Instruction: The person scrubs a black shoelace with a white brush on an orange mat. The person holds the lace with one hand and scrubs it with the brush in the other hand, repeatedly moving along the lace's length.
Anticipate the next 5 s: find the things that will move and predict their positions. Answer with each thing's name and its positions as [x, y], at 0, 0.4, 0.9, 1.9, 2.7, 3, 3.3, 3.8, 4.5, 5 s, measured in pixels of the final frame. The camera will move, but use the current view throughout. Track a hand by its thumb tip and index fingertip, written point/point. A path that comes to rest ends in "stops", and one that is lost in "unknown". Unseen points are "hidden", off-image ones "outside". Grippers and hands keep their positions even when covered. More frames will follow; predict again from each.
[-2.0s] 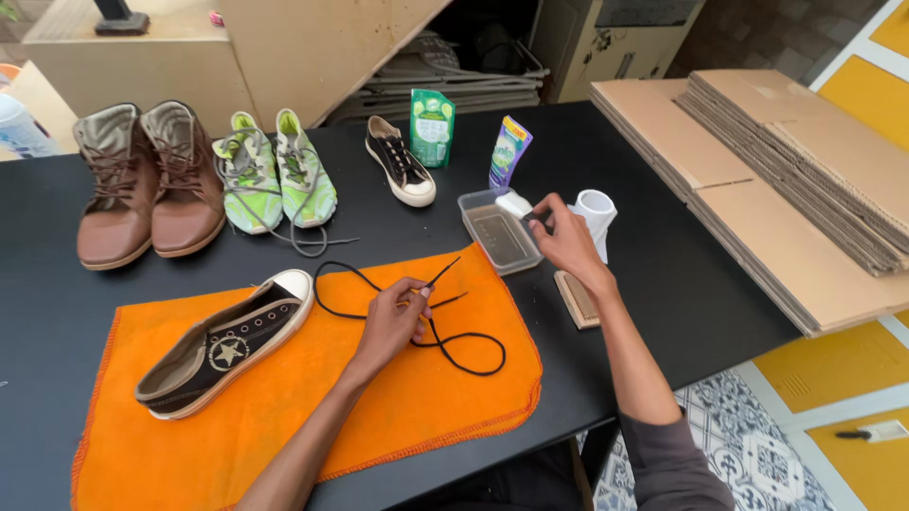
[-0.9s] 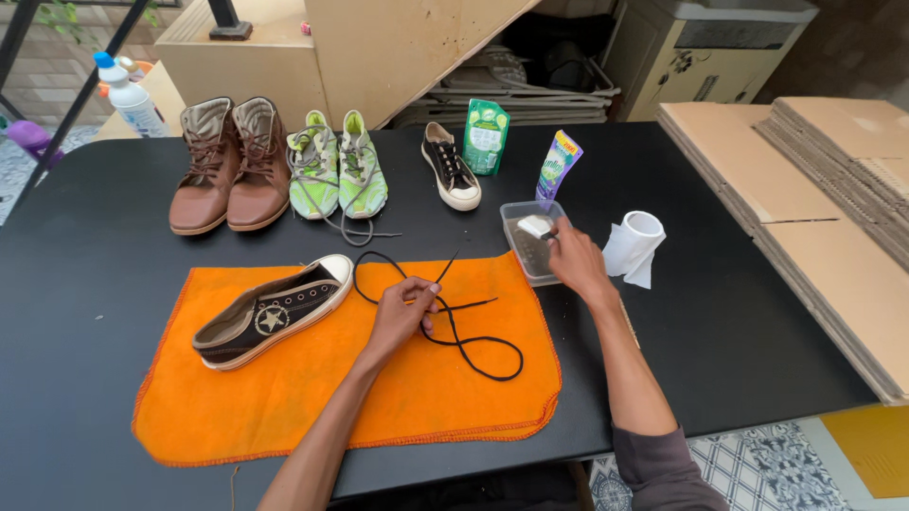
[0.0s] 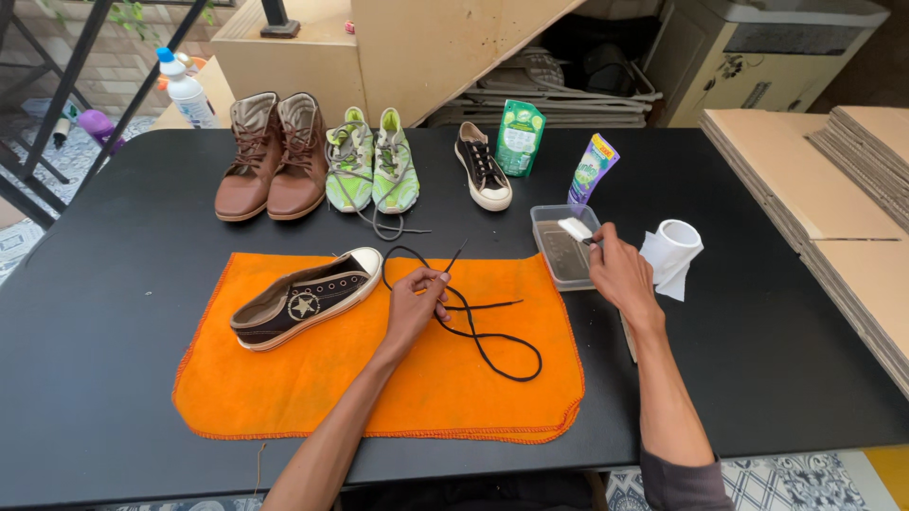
white brush with black handle: [587, 238] [518, 261] [502, 270] [501, 271] [499, 278] [509, 271] [503, 272] [506, 271] [538, 249] [521, 255]
left hand: [447, 276]/[449, 279] [451, 281]/[455, 277] [460, 286]/[466, 278] [458, 285]/[464, 276] [459, 286]/[465, 276] [459, 285]/[465, 275] [457, 284]/[463, 274] [461, 287]/[468, 279] [486, 308]/[494, 303] [484, 307]/[491, 299]
right hand: [594, 249]/[593, 243] [527, 274]/[522, 263] [515, 282]/[508, 273] [509, 285]/[505, 275] [508, 290]/[503, 283] [520, 283]/[515, 274] [512, 285]/[507, 277] [517, 280]/[512, 272] [514, 262]/[515, 273] [500, 272]/[504, 280]

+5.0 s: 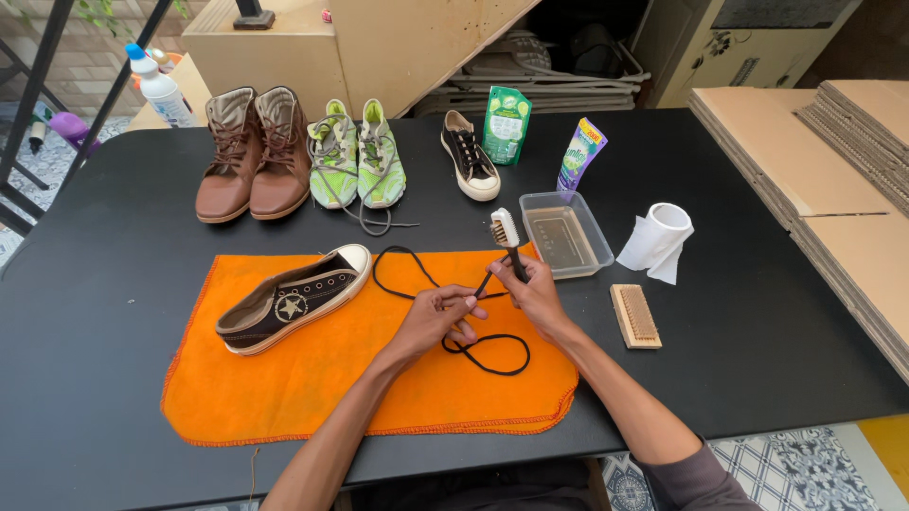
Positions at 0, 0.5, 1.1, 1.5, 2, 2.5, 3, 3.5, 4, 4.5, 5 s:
black shoelace: [463, 309] [445, 319] stops
white brush with black handle: [511, 246] [484, 267] [481, 274] [482, 278] [496, 265] [483, 277] [493, 263] stops
left hand: [476, 300]/[482, 291] [456, 280]/[461, 274] [456, 279]/[463, 276] [456, 281]/[464, 279] [452, 278]/[457, 272] stops
right hand: [491, 263]/[495, 272] [491, 273]/[490, 280] [486, 280]/[488, 289] [489, 281]/[491, 291] [503, 269]/[501, 281] [492, 280]/[490, 290] [501, 271]/[499, 279] stops

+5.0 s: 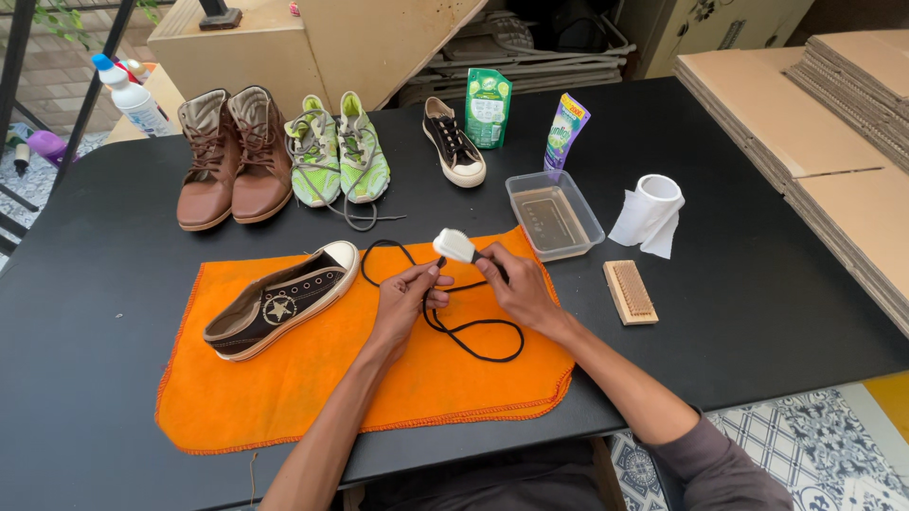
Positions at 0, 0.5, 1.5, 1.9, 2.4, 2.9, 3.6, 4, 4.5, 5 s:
white brush with black handle: [472, 255] [459, 260] [460, 263] [463, 262] [473, 253] [463, 261] [466, 260] [466, 261] [472, 236] [481, 220]
left hand: [437, 267]/[443, 263] [435, 269]/[441, 264] [437, 270]/[445, 265] [438, 269]/[444, 264] [439, 268]/[445, 262] [439, 268]/[447, 264] [441, 269]/[447, 263] [441, 270]/[449, 263] [456, 276]/[463, 269] [441, 269]/[449, 261]
right hand: [480, 258]/[480, 269] [466, 264]/[468, 275] [466, 266]/[470, 275] [472, 265]/[473, 275] [480, 257]/[480, 268] [471, 265]/[474, 274] [471, 264]/[475, 272] [471, 264]/[475, 273] [456, 256]/[464, 260] [489, 220]/[477, 233]

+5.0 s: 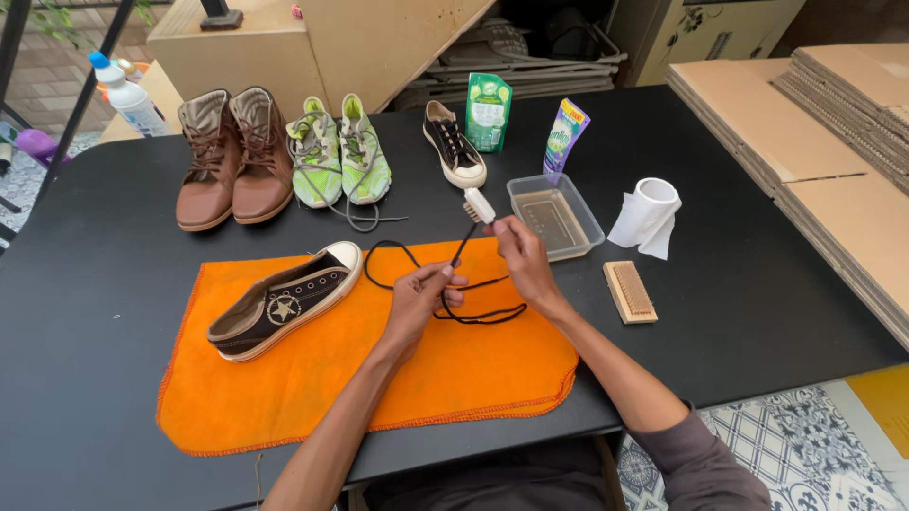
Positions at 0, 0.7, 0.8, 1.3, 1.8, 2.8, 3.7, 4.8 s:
white brush with black handle: [490, 220] [483, 247] [492, 241] [488, 245] [478, 250] [488, 246] [473, 256] [474, 262]
right hand: [499, 220]/[485, 233] [491, 246]/[488, 267] [501, 241]/[496, 260] [496, 242]/[494, 264] [485, 251]/[485, 268] [494, 245]/[493, 263] [480, 259]/[483, 273] [479, 262]/[481, 277]

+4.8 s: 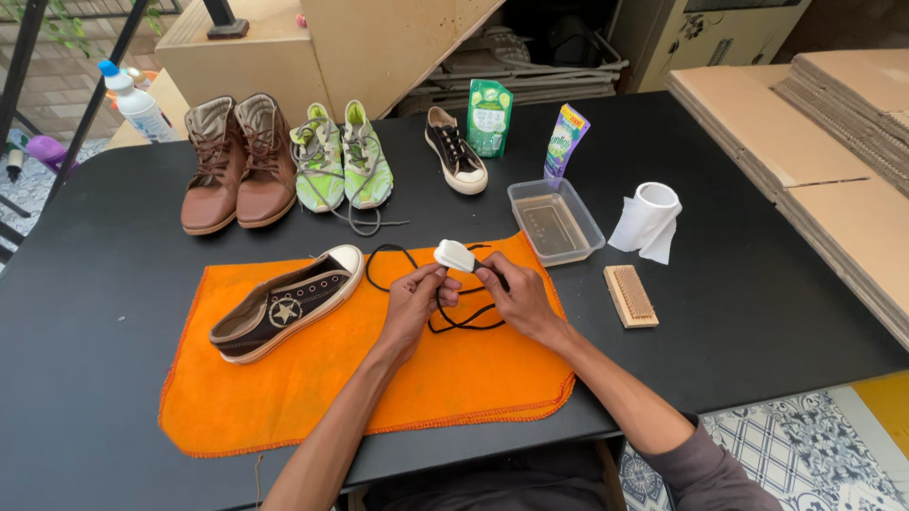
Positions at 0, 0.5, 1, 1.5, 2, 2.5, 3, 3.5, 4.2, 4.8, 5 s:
black shoelace: [440, 311] [443, 310] [455, 308] [462, 307] [449, 308] [447, 309] [445, 308] stops
white brush with black handle: [473, 265] [478, 256] [496, 242] [515, 232] [479, 259] [480, 256] [485, 252] [492, 247] [487, 253] [498, 260] [491, 263]
left hand: [444, 272]/[451, 262] [446, 272]/[453, 260] [466, 285]/[474, 276] [474, 291]/[484, 285] [453, 272]/[458, 261] [451, 271]/[456, 261] [446, 270]/[453, 259] [445, 270]/[452, 256] [447, 271]/[454, 261] [444, 274]/[455, 269] [448, 275]/[457, 269]
right hand: [478, 265]/[481, 280] [485, 262]/[487, 273] [481, 262]/[484, 266] [497, 248]/[500, 253] [484, 260]/[486, 279] [487, 256]/[488, 278] [491, 251]/[491, 274] [498, 249]/[494, 269] stops

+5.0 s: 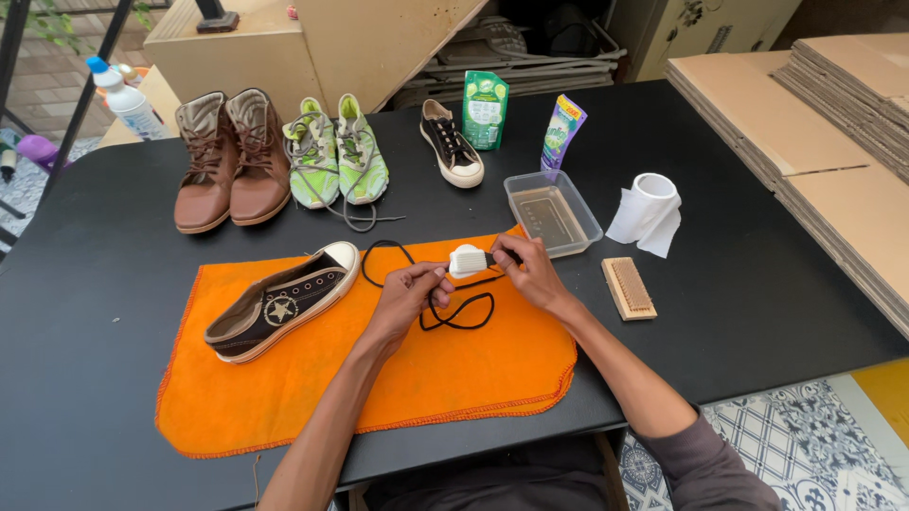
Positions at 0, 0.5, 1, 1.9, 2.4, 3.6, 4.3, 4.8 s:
white brush with black handle: [486, 258] [479, 255] [481, 255] [492, 234] [491, 231] [475, 249] [463, 259] [468, 251]
left hand: [442, 271]/[452, 265] [439, 267]/[448, 263] [443, 271]/[455, 266] [455, 283]/[466, 283] [441, 267]/[450, 259] [429, 266]/[439, 256] [432, 267]/[444, 261] [438, 270]/[448, 263]
right hand: [492, 249]/[494, 264] [489, 248]/[489, 261] [479, 250]/[463, 263] [495, 238]/[493, 248] [497, 234]/[492, 235] [483, 249]/[476, 254] [468, 260]/[463, 265] [474, 253]/[469, 258]

